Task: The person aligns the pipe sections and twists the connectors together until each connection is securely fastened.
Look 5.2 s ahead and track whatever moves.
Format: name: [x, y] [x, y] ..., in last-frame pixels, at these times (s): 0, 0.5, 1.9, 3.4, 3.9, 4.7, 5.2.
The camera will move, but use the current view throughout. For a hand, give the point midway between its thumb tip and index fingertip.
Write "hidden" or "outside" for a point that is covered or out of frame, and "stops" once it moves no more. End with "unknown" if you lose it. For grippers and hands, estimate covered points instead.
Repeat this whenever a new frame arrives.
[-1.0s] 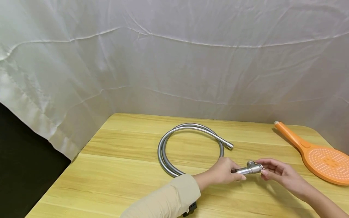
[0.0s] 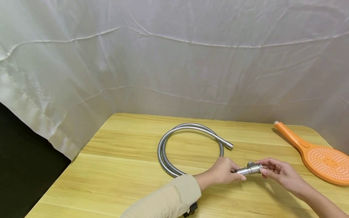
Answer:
metal angle valve: [255, 168] [255, 170] [255, 172] [256, 170] [256, 171] [254, 175] [252, 176]
right hand: [259, 167] [260, 167] [258, 168] [259, 166] [259, 167] [255, 172] [253, 174]

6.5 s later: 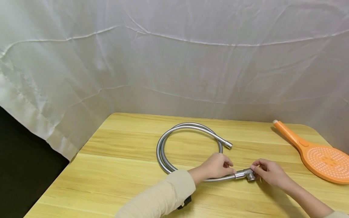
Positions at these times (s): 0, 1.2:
left hand: [235, 169] [224, 143]
right hand: [251, 167] [265, 147]

